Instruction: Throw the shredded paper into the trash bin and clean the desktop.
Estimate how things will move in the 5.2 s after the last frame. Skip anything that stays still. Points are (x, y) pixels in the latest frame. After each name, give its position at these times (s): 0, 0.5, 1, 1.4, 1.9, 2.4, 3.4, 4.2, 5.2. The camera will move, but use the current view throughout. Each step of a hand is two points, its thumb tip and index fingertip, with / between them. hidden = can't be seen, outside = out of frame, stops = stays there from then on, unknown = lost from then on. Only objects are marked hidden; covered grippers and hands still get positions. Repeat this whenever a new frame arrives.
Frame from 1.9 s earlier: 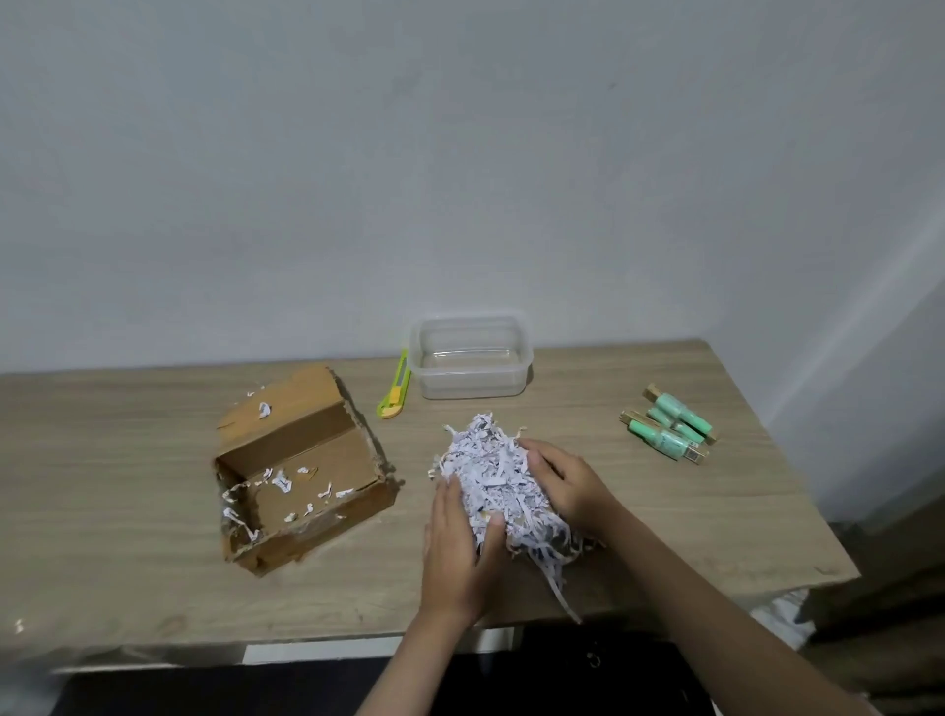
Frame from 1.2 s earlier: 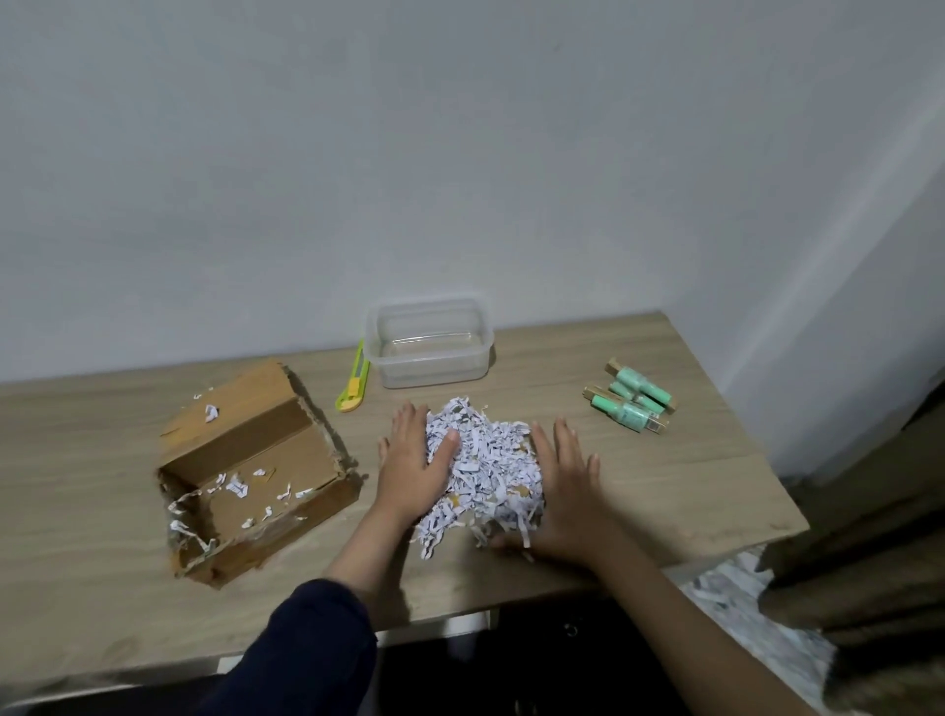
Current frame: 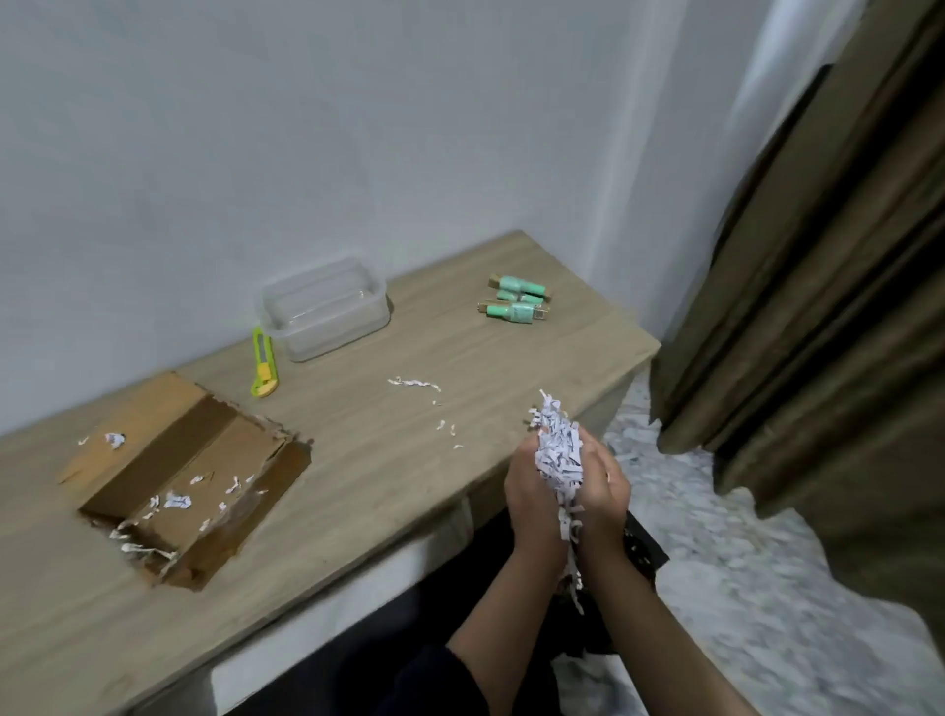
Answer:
pile of shredded white paper: (558, 455) (592, 554) (560, 558) stops
brown cardboard box: (189, 484) (189, 484) (189, 484) (189, 484) (189, 484) (189, 484) (189, 484) (189, 484) (192, 461)
white paper scraps: (415, 384) (415, 384) (415, 384) (415, 384) (415, 384) (415, 384) (450, 430) (557, 475) hidden
left hand: (543, 441)/(565, 442) (572, 482)/(588, 507) (563, 466)/(559, 471) (576, 502)/(586, 475) (576, 475)/(596, 442) (473, 431)/(470, 410) (397, 452)/(355, 423) (396, 452)/(357, 427) (233, 492)/(188, 480)
right hand: (579, 448)/(561, 431) (622, 503)/(608, 533) (626, 480)/(613, 488) (617, 458)/(607, 450) (645, 437)/(638, 430) (562, 404)/(554, 397) (443, 447)/(428, 421) (563, 472)/(552, 472) (346, 449)/(337, 430)

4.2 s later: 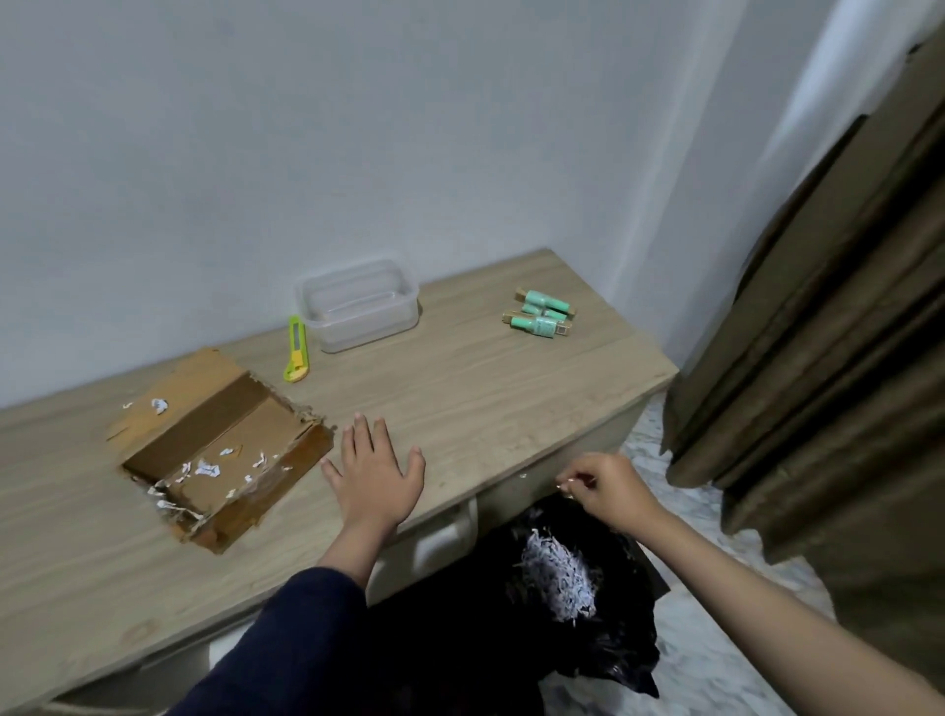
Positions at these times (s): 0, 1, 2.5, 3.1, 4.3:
brown cardboard box: (219, 450) (229, 432) (0, 558) (88, 509) (244, 445)
small white paper strip: hidden hidden (102, 420) (219, 414) hidden
left hand: (413, 446)/(379, 419) (264, 463)/(224, 447) outside (26, 575)/outside (395, 505)/(390, 454)
right hand: (571, 483)/(560, 482) (368, 437)/(362, 418) (113, 418)/(101, 419) (229, 407)/(223, 406) (597, 523)/(581, 515)

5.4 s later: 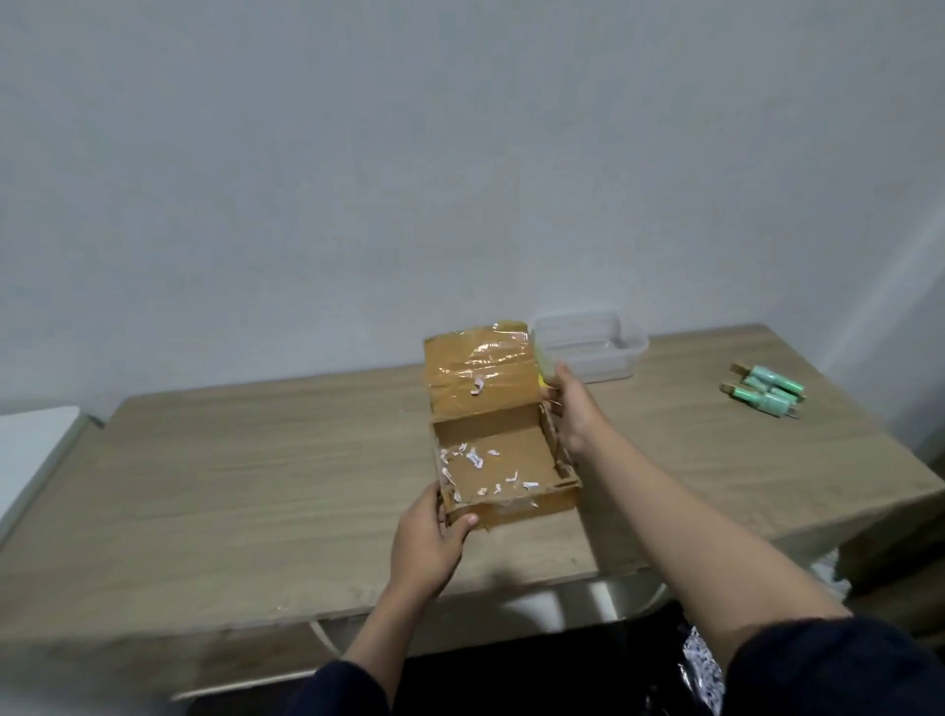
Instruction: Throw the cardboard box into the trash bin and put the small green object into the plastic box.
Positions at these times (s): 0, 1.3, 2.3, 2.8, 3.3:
brown cardboard box: (498, 435) (934, 679) hidden hidden hidden
bunch of small green bottles: (766, 390) (766, 390) (752, 391) (735, 394) (639, 321)
left hand: (474, 520)/(462, 491) (889, 695)/(830, 628) (593, 352)/(543, 339) (587, 351)/(547, 337) (583, 354)/(537, 336)
right hand: (559, 364)/(527, 384) outside (749, 410)/(764, 363) (725, 407)/(741, 369) (639, 337)/(638, 298)

